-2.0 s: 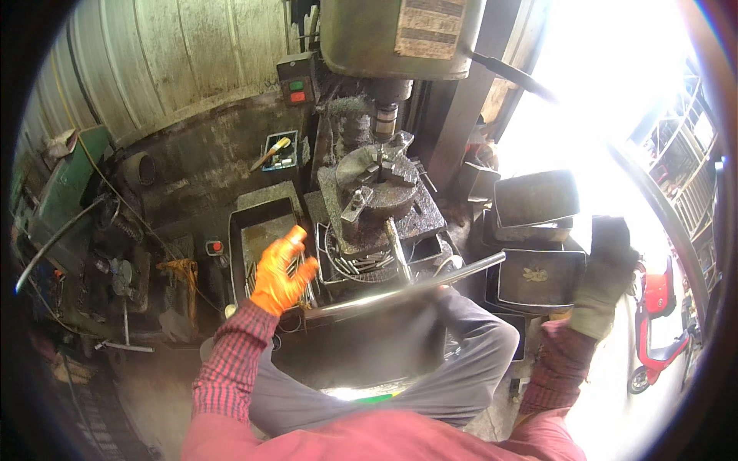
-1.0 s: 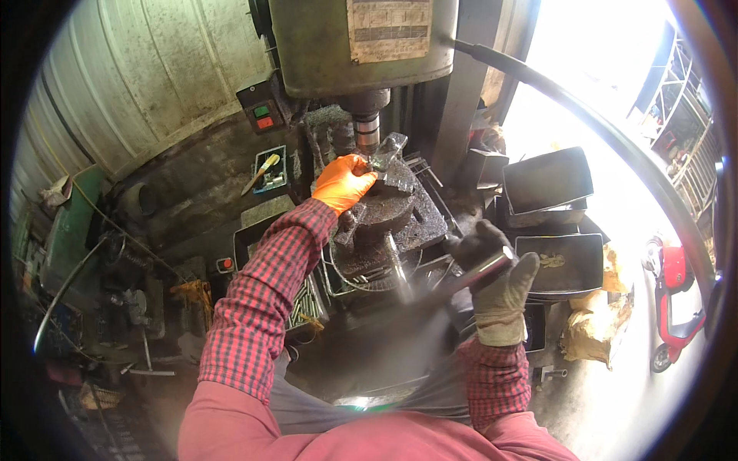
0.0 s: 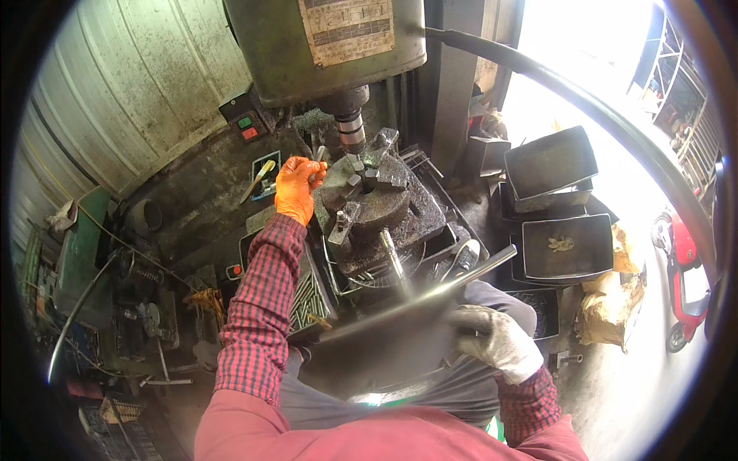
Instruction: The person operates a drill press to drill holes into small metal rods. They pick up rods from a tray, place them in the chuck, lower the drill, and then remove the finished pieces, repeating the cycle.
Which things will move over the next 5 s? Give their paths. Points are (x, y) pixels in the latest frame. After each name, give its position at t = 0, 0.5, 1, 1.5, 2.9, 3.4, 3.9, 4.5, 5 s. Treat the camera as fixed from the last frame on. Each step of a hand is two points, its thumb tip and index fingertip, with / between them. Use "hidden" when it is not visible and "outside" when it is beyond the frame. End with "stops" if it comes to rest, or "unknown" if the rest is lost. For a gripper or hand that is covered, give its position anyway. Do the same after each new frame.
long curved drill press feed lever: (600, 112) (600, 112) (600, 112) (600, 112) (600, 112) (594, 124) (584, 141) (540, 204) (604, 219)
small wooden-handled brush: (257, 180) (257, 180) (257, 180) (257, 180) (277, 176) (267, 170) (260, 175) hidden hidden
small metal rod: (319, 157) (346, 163) (362, 163) (363, 163) (367, 169) stops
left hand: (311, 159)/(310, 160) (341, 158)/(340, 149) (364, 171)/(363, 166) (366, 171)/(366, 166) (256, 191)/(259, 189) (253, 182)/(252, 180) (252, 188)/(248, 184) (233, 206)/(218, 202) (283, 251)/(277, 235)
right hand: (462, 345)/(452, 320) (465, 362)/(463, 335) (413, 310)/(430, 281) (419, 304)/(422, 270) (512, 266)/(510, 252) unknown

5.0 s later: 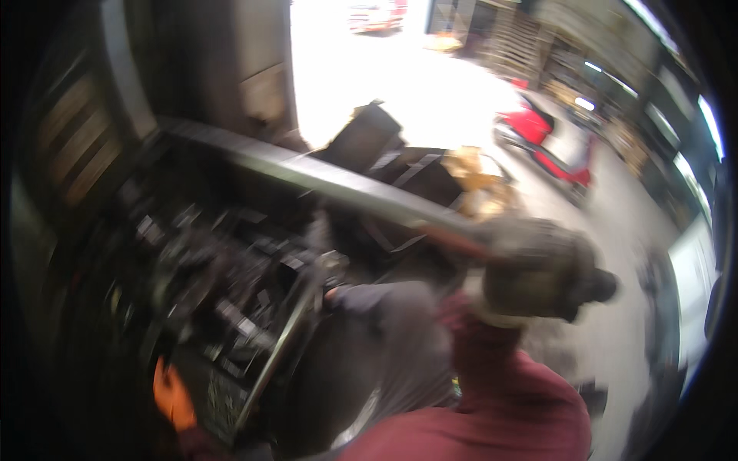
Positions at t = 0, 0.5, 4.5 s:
long curved drill press feed lever: (340, 184) hidden (330, 62)
left hand: (170, 368)/(158, 357) (189, 376)/(170, 363) (242, 381)/(239, 376)

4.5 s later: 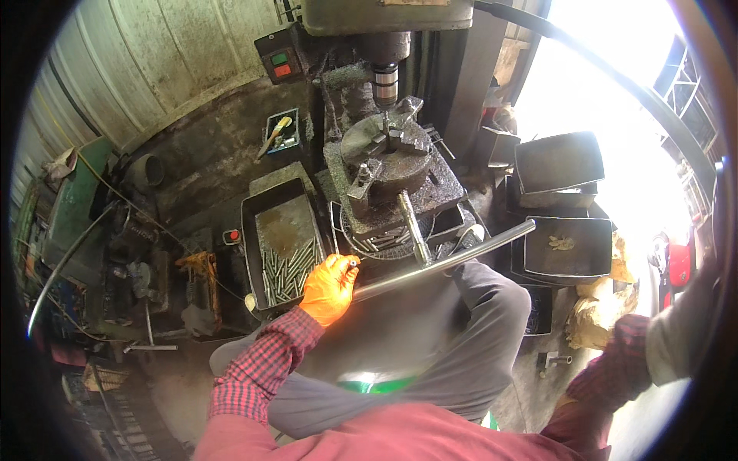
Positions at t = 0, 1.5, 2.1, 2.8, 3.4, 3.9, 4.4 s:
small metal rod: (352, 264) (345, 134) (384, 128) (385, 126) (387, 136) stops
left hand: (357, 269)/(356, 262) (339, 133)/(341, 128) (382, 134)/(380, 133) (387, 135)/(381, 135) (366, 134)/(357, 122) (259, 145)/(254, 138) (250, 139)/(245, 139)
right hand: (701, 221)/(707, 235) (368, 306)/(380, 256) (484, 272)/(492, 227) (403, 279)/(419, 249) (458, 246)/(481, 239) (475, 227)/(487, 244) (475, 225)/(486, 237)

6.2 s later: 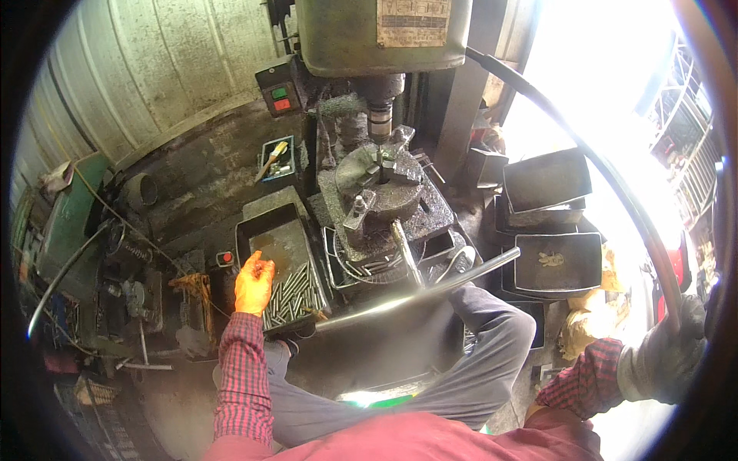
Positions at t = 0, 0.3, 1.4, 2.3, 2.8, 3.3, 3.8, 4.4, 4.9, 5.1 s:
long curved drill press feed lever: (602, 164) (599, 176) (589, 180) (577, 189) (581, 190) (608, 199) (615, 194) (618, 178) (620, 162) (625, 158)
left hand: (272, 264)/(260, 252) (294, 266)/(280, 242) (307, 270)/(290, 245) (305, 271)/(290, 246) (304, 268)/(289, 243) (299, 264)/(286, 239) stops
right hand: (694, 295)/(698, 313) (688, 311)/(686, 326) (668, 329)/(665, 340) (654, 337)/(650, 356) (657, 328)/(650, 342) (674, 338)/(660, 346) (680, 314)/(674, 335) (706, 298)/(690, 320) unknown

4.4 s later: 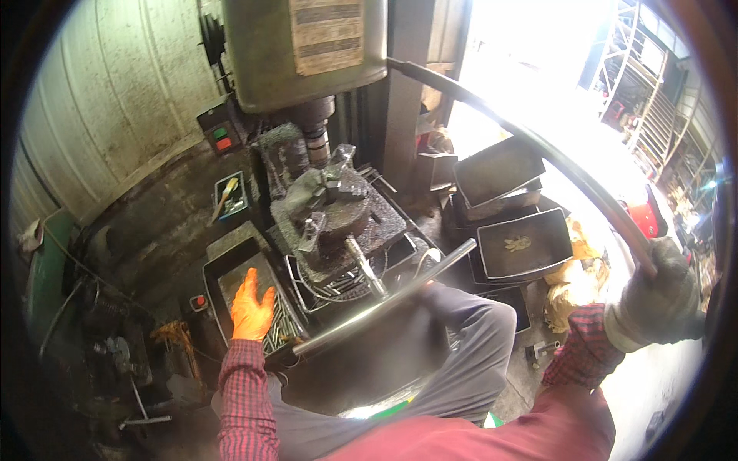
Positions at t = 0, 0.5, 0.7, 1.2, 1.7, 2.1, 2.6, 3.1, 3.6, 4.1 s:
long curved drill press feed lever: (548, 150) (546, 135) (551, 129) (558, 121) stops
small metal rod: (324, 184) (324, 184) (324, 184) (324, 184) (324, 184) (324, 184) (322, 178) (321, 179) (286, 177) (313, 179)
left hand: (270, 291)/(252, 270) (271, 291)/(252, 270) (271, 291)/(252, 269) (272, 290)/(251, 269) (352, 341)/(338, 307) (378, 316)/(363, 287) (330, 187)/(316, 181) (321, 186)/(318, 186) (286, 184)/(282, 180) (311, 172)/(309, 169)
right hand: (679, 237)/(667, 263) (672, 219)/(683, 231) (681, 210)/(690, 224) (688, 194)/(700, 203) (479, 213)/(469, 208) (411, 213)/(388, 249) (313, 361)/(298, 310) (342, 368)/(313, 332) (432, 327)/(426, 301) (431, 343)/(423, 316)

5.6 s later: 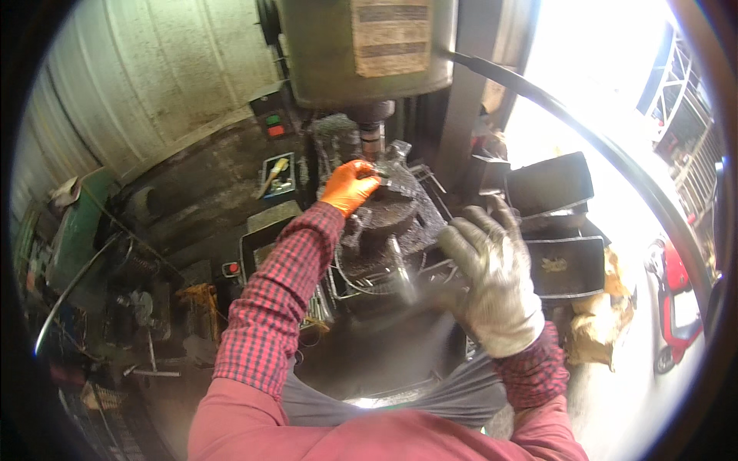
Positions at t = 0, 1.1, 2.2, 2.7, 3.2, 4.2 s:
long curved drill press feed lever: (609, 152) (609, 152) (609, 152) (598, 169) (587, 184) (571, 184)
left hand: (381, 180)/(375, 171) (259, 185)/(256, 189) (253, 180)/(250, 180) (263, 198)/(235, 195) (279, 260)/(271, 249) (307, 275)/(290, 251)
right hand: (432, 293)/(458, 237) (475, 258)/(486, 275) (496, 259)/(496, 253) unknown

